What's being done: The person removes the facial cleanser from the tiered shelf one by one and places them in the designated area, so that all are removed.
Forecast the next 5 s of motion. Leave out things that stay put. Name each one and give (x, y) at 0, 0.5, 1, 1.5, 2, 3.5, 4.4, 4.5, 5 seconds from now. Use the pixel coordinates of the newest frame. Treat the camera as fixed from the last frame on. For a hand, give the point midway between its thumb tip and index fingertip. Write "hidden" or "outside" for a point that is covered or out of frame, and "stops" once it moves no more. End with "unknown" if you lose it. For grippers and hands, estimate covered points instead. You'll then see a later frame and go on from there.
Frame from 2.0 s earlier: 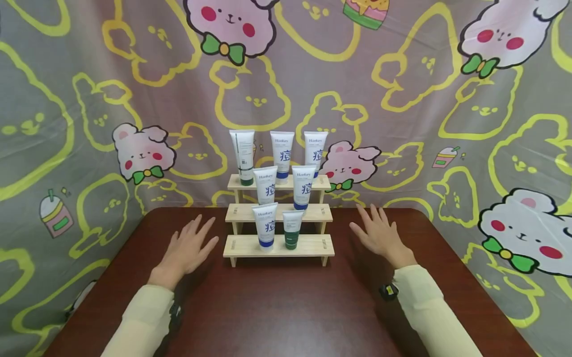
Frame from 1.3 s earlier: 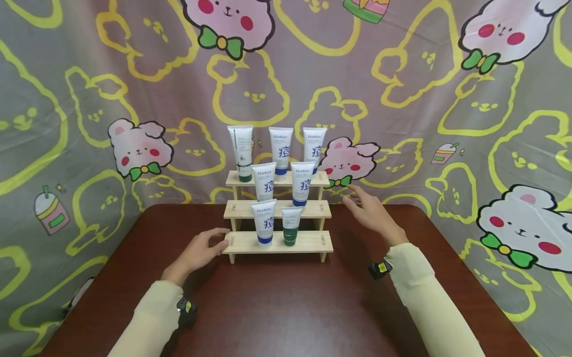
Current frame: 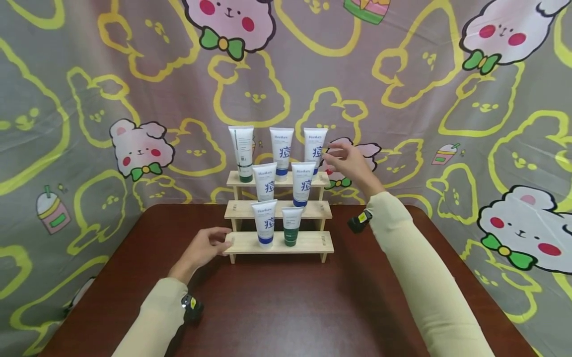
white facial cleanser tube with blue band: (314, 149) (314, 149) (314, 149) (314, 149) (314, 149) (327, 148) (341, 152) (343, 154) (350, 159)
right hand: (326, 152) (322, 147) (319, 147) (317, 149) (318, 150) (330, 145) (345, 150) (347, 150) (354, 156)

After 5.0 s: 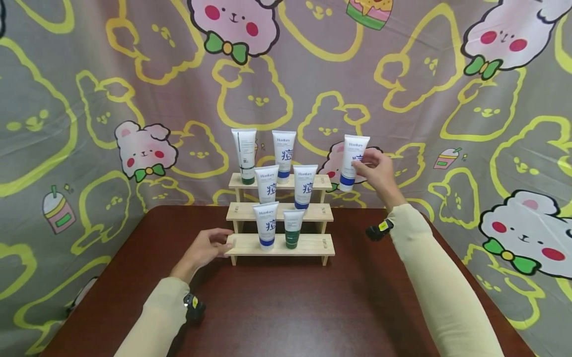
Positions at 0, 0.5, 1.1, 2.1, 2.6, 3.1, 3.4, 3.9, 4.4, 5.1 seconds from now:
white facial cleanser tube with blue band: (352, 162) (362, 169) (363, 178) (356, 195) (356, 203) (357, 211) (355, 214) (355, 221) (355, 229) (356, 235)
right hand: (356, 159) (367, 166) (367, 175) (359, 191) (359, 197) (358, 204) (357, 208) (357, 216) (356, 223) (358, 227)

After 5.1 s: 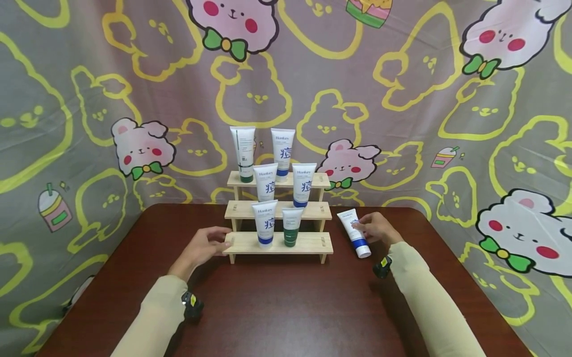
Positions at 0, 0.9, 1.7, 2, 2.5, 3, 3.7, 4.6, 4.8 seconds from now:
right hand: (356, 225) (356, 229) (358, 229) (360, 229) (358, 211) (344, 180) (311, 146) (287, 150) (286, 151)

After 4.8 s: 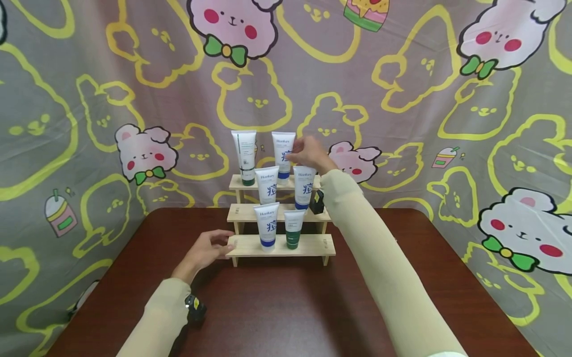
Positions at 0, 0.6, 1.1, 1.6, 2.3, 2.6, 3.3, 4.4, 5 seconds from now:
white facial cleanser tube with blue band: (283, 155) (284, 154) (284, 157) (290, 138) (307, 122) (315, 121) (328, 132) (354, 162) (362, 177)
right hand: (287, 154) (288, 154) (287, 153) (294, 135) (313, 117) (321, 116) (334, 125) (358, 154) (367, 170)

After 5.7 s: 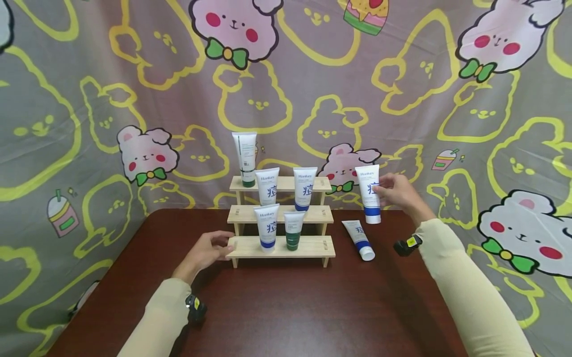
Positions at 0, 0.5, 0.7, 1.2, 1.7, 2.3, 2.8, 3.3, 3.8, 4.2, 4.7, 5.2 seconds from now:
white facial cleanser tube with blue band: (370, 193) (375, 202) (376, 206) (378, 215) (381, 224) (381, 234) (381, 236) (381, 239) stops
right hand: (375, 185) (379, 194) (380, 198) (383, 207) (385, 217) (385, 228) (386, 229) (387, 230) (388, 232) (389, 234) (390, 234) (389, 228)

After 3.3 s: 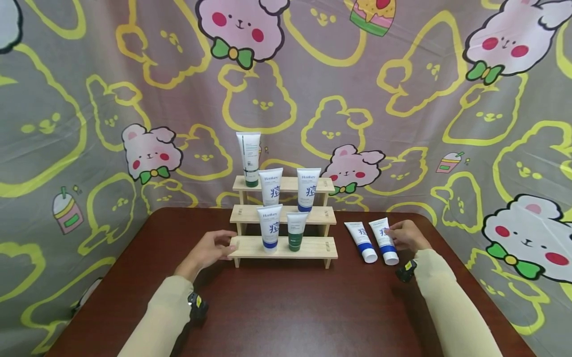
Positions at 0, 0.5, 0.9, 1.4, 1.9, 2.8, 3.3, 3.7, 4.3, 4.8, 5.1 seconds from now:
right hand: (390, 232) (391, 234) (392, 236) (393, 237) (393, 231) (376, 203) (363, 189) (355, 180) (345, 178) stops

